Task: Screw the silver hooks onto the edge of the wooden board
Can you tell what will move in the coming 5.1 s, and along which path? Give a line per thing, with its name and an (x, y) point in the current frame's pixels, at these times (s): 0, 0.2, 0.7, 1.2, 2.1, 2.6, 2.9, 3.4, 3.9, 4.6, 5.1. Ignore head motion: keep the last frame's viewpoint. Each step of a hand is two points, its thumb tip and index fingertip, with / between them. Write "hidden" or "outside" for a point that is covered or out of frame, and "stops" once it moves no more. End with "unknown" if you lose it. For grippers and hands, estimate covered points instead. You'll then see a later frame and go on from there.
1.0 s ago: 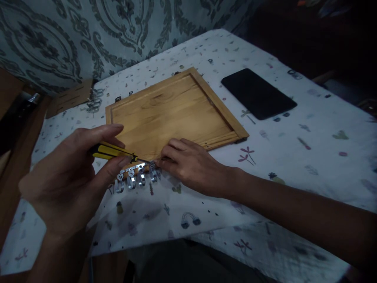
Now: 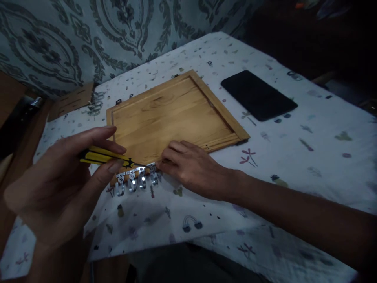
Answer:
yellow and black screwdriver: (114, 159) (115, 160) (118, 163) (120, 159) (120, 158) (120, 163) (121, 166) (128, 169) (117, 160) (122, 158) (122, 156)
left hand: (121, 162)/(106, 127) (126, 163)/(116, 131) (133, 167)/(123, 138) (129, 164)/(118, 130) (130, 162)/(114, 137) unknown

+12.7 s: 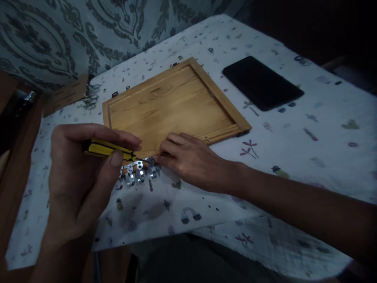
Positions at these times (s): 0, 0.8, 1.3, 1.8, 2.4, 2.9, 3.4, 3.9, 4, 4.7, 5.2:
yellow and black screwdriver: (115, 150) (133, 156) (144, 159) (139, 159) (140, 157) (137, 157) (141, 159) (146, 160) (119, 157) (127, 150) (116, 146)
left hand: (124, 157)/(116, 138) (130, 100)/(110, 161) (99, 99)/(126, 127) (70, 88)/(100, 131) unknown

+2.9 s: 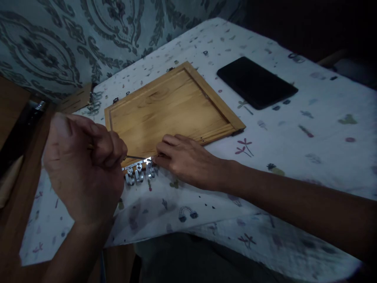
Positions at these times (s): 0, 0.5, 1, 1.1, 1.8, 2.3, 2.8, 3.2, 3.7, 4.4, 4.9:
yellow and black screwdriver: (128, 156) (130, 158) (136, 159) (112, 157) (118, 151) (108, 147) (98, 156) (130, 161) (124, 157) (113, 151) (101, 163)
left hand: (80, 95)/(98, 135) (84, 101)/(103, 137) (113, 127)/(112, 126) (113, 125)/(108, 115) (111, 111)/(126, 118) (100, 100)/(120, 122) (43, 110)/(96, 133) (91, 104)/(104, 137) unknown

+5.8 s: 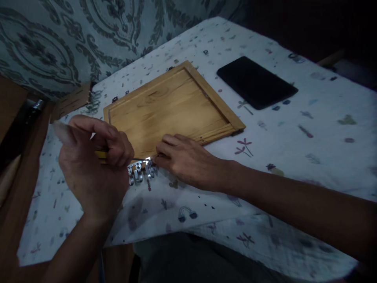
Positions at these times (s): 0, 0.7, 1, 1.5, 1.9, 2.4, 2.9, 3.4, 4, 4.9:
yellow and black screwdriver: (105, 156) (134, 156) (135, 156) (130, 154) (135, 158) (132, 156) (139, 158) (126, 161) (129, 163) (140, 166)
left hand: (60, 98)/(111, 138) (106, 109)/(119, 122) (111, 104)/(123, 126) (89, 89)/(113, 115) (108, 101)/(123, 129) (96, 88)/(119, 123) (114, 83)/(131, 128) (51, 88)/(101, 133) (66, 103)/(105, 148) (103, 98)/(126, 150)

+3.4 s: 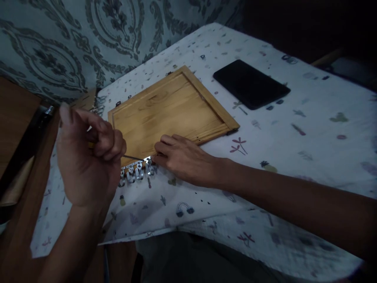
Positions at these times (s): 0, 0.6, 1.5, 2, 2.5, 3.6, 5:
yellow and black screwdriver: (126, 156) (129, 159) (137, 159) (130, 163) (127, 160) (120, 152) (118, 152)
left hand: (67, 98)/(106, 132) (79, 109)/(109, 146) (107, 105)/(126, 147) (99, 114)/(121, 147) (94, 108)/(116, 145) (112, 115)/(122, 141) (79, 103)/(107, 121)

